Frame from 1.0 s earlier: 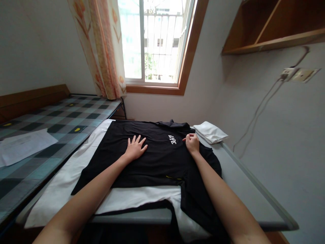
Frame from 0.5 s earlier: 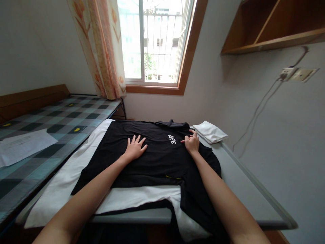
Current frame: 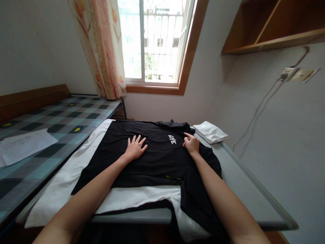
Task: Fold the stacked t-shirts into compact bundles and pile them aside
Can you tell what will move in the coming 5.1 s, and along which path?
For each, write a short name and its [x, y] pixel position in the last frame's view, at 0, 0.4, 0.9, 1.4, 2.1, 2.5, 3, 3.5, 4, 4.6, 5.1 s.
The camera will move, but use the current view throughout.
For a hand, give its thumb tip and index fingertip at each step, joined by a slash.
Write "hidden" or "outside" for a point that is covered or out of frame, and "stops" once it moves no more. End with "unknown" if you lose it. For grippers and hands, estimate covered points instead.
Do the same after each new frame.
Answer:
black t-shirt with white LIFE logo: [152, 153] [153, 153] [153, 153] [153, 153] [153, 153] [152, 152] [153, 151] [152, 149] [152, 148] [153, 146] [154, 150]
right hand: [186, 137]/[183, 133] [187, 137]/[182, 135] [174, 142]/[174, 137] [176, 140]/[175, 138] [177, 156]/[178, 145] [176, 161]/[177, 148] unknown

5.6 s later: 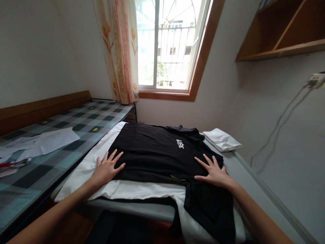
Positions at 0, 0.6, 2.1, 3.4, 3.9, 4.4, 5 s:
left hand: [123, 164]/[123, 152] [123, 163]/[123, 152] [136, 161]/[137, 151] [150, 170]/[150, 170] [150, 172]/[151, 171] [182, 182]/[188, 177] [194, 199]/[201, 191]
right hand: [195, 177]/[195, 158] [193, 173]/[194, 157] [226, 171]/[224, 169] [222, 174]/[222, 174] [223, 172]/[223, 177] [224, 172]/[223, 177] [221, 179]/[220, 179]

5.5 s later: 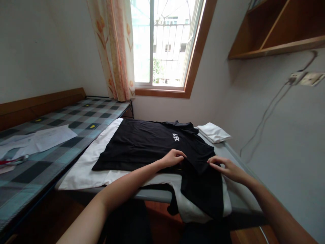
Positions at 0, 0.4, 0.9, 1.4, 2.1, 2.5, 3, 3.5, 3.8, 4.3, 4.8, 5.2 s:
left hand: [183, 158]/[187, 159] [184, 154]/[183, 147] [178, 158]/[181, 148] [180, 159]/[179, 155] [177, 151]/[178, 146] [175, 151]/[176, 150] [174, 151]/[174, 149] [179, 154]/[179, 151] [180, 158]/[180, 155] [181, 166]/[181, 162] [178, 157]/[177, 149] [174, 156]/[172, 145]
right hand: [209, 164]/[209, 167] [197, 147]/[198, 150] [194, 145]/[193, 148] [196, 146]/[200, 150] [197, 146]/[200, 149] [192, 144]/[191, 144] [194, 141]/[194, 142] [203, 147]/[206, 151] [204, 148]/[206, 151] [207, 149]/[209, 153] [187, 143]/[186, 142] [178, 147]/[179, 141]

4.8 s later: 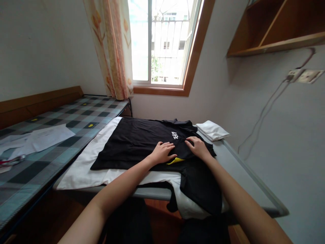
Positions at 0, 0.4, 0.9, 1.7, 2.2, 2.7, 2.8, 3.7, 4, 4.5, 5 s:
left hand: [177, 155]/[176, 147] [173, 154]/[171, 143] [125, 141]/[124, 135] [114, 160]/[119, 159] [111, 159]/[112, 163] [136, 138]/[136, 138] [142, 137]/[141, 133] stops
right hand: [187, 141]/[185, 140] [177, 145]/[178, 139] [178, 145]/[178, 139] [179, 144]/[179, 143] [179, 145]/[179, 140] [179, 145]/[180, 139] [179, 144]/[181, 137] [173, 127]/[173, 125] [176, 126]/[179, 122] [186, 122]/[188, 123] [190, 127]/[191, 127]

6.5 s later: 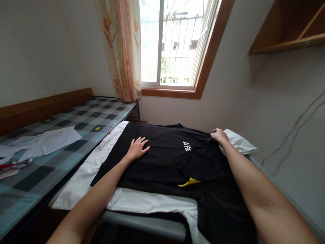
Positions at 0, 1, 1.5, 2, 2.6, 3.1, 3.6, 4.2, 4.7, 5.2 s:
right hand: [211, 136]/[211, 132] [197, 130]/[201, 129] unknown

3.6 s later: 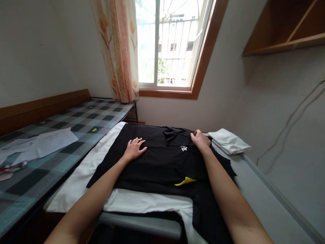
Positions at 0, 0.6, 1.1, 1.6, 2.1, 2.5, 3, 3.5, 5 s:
right hand: [191, 134]/[194, 135] [195, 131]/[199, 128] [198, 135]/[197, 130] [198, 135]/[200, 130] [198, 136]/[197, 135] [199, 135]/[195, 134] [197, 134]/[195, 132] [197, 136]/[198, 129] [198, 136]/[197, 134]

